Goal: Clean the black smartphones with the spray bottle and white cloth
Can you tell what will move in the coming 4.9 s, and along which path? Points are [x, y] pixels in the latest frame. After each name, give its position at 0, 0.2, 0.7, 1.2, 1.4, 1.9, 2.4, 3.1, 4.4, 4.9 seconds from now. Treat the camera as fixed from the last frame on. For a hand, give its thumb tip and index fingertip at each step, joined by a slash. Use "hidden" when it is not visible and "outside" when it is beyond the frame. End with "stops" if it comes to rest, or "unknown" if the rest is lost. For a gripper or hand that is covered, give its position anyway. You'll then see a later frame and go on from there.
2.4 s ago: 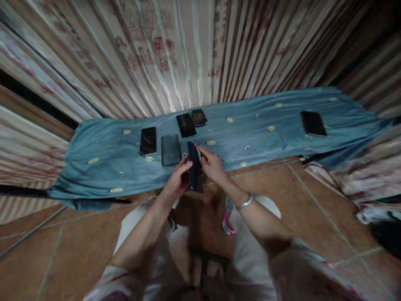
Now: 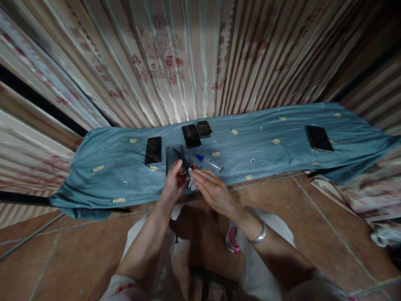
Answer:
black smartphone: [183, 162] [182, 163] [182, 166] [188, 167] [189, 167] [189, 168] [188, 166] [181, 167] [193, 167] [199, 175]
white cloth: [192, 179] [192, 180] [199, 187] [200, 179] [198, 178] [199, 173] [204, 183] [201, 181] [186, 168] [196, 154]
left hand: [181, 159]/[187, 163] [179, 159]/[188, 162] [173, 157]/[183, 157] [189, 164]/[179, 157] [191, 165]/[177, 156] [182, 162]/[174, 156] [176, 162]/[188, 158] [169, 162]/[187, 158] [185, 164]/[194, 168] [193, 166]/[200, 166]
right hand: [196, 183]/[185, 172] [197, 184]/[186, 173] [201, 183]/[190, 175] [198, 173]/[193, 167] [192, 178]/[189, 169] [194, 176]/[190, 172] [198, 168]/[198, 168] [196, 170]/[196, 170] [193, 180]/[181, 168] [202, 164]/[193, 150]

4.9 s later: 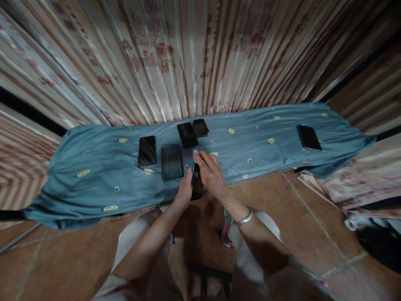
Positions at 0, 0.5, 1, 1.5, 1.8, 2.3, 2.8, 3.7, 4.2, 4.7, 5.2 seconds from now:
black smartphone: [197, 177] [196, 174] [195, 171] [179, 168] [171, 168] [164, 164] [169, 164] [173, 172] [174, 171] [174, 171] [170, 171]
white cloth: [195, 156] [206, 158] [206, 162] [191, 170] [182, 172] [174, 175] [162, 183] [166, 165] [174, 159] [181, 158] [175, 166]
right hand: [202, 167]/[192, 152] [207, 160]/[203, 150] [204, 161]/[202, 154] [190, 171]/[186, 162] [185, 177]/[178, 166] [179, 184]/[170, 173] [169, 192]/[159, 181] [173, 175]/[162, 164] [178, 166]/[171, 152] [184, 166]/[179, 153] [179, 176]/[173, 161]

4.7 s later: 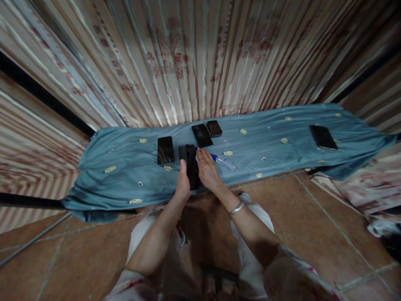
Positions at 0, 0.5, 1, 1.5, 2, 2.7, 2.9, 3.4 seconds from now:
black smartphone: [192, 167] [189, 166] [192, 169] [195, 171] [192, 168] [187, 163] [188, 160] [185, 160]
white cloth: [198, 156] [193, 162] [190, 158] [195, 156] [199, 157] [191, 169] [186, 173] [186, 173]
right hand: [201, 162]/[196, 150] [197, 172]/[191, 158] [196, 170]/[187, 156] [200, 162]/[193, 148] [202, 163]/[197, 150] [197, 180]/[187, 165] [194, 185]/[182, 170] [196, 184]/[184, 172]

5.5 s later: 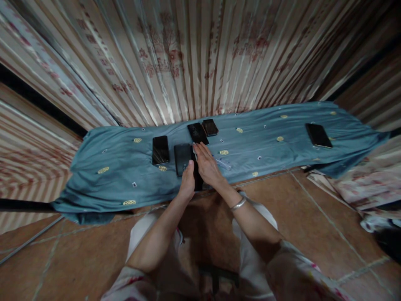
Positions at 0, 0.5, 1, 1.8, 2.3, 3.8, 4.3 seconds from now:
black smartphone: [197, 171] [196, 169] [195, 167] [192, 164] [189, 163] [188, 165] [185, 166]
white cloth: [195, 151] [199, 151] [201, 156] [200, 165] [200, 172] [194, 180] [195, 182]
right hand: [199, 158]/[192, 144] [200, 155]/[197, 143] [202, 155]/[200, 147] [200, 168]/[198, 156] [202, 175]/[197, 163] [201, 188]/[190, 179] [202, 189]/[190, 181]

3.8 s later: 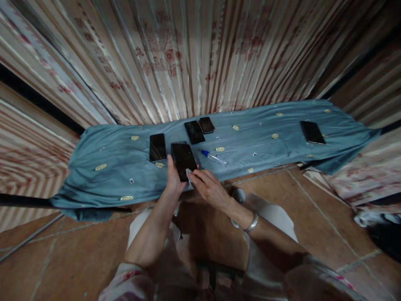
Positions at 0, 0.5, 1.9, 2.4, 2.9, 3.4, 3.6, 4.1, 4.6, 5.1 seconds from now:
black smartphone: [184, 161] [180, 163] [196, 174] [197, 175] [193, 171] [178, 163] [174, 163] [177, 162] [181, 163] [185, 161]
white cloth: [189, 176] [190, 177] [187, 154] [191, 156] [197, 156] [195, 163] [193, 176] [190, 181] [195, 184] [204, 182]
left hand: [169, 156]/[189, 155] [164, 156]/[183, 156] [187, 164]/[193, 162] [191, 166]/[195, 165] [188, 163]/[195, 164] [167, 158]/[178, 155] [161, 157]/[175, 153] [165, 155]/[178, 150] [163, 155]/[174, 154] [178, 165]/[169, 155]
right hand: [196, 183]/[185, 175] [197, 184]/[186, 176] [192, 163]/[185, 151] [195, 160]/[188, 148] [202, 157]/[195, 148] [200, 161]/[192, 156] [188, 162]/[184, 162] [177, 180]/[184, 163] [184, 172]/[188, 161] [191, 170]/[199, 158]

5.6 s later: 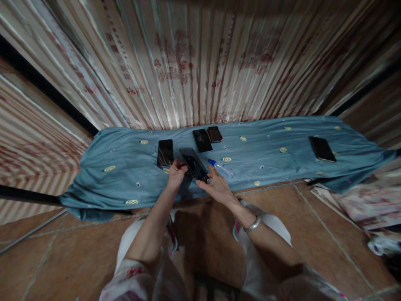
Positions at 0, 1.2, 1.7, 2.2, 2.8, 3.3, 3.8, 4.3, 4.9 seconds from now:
white cloth: [210, 181] [209, 184] [214, 191] [219, 198] [219, 197] [221, 193] [220, 193] [219, 195] [223, 197]
left hand: [188, 166]/[181, 157] [195, 178]/[195, 162] [193, 177]/[192, 164] [190, 176]/[190, 164] [190, 178]/[192, 163] [196, 182]/[189, 158] [199, 184]/[188, 158] [189, 165]/[187, 163] [184, 157]/[180, 159]
right hand: [197, 182]/[206, 165] [196, 185]/[209, 165] [191, 189]/[205, 165] [205, 174]/[205, 182] [204, 178]/[207, 185] [208, 175]/[213, 180] [207, 175]/[213, 181] [206, 182]/[207, 180] [207, 186]/[208, 183]

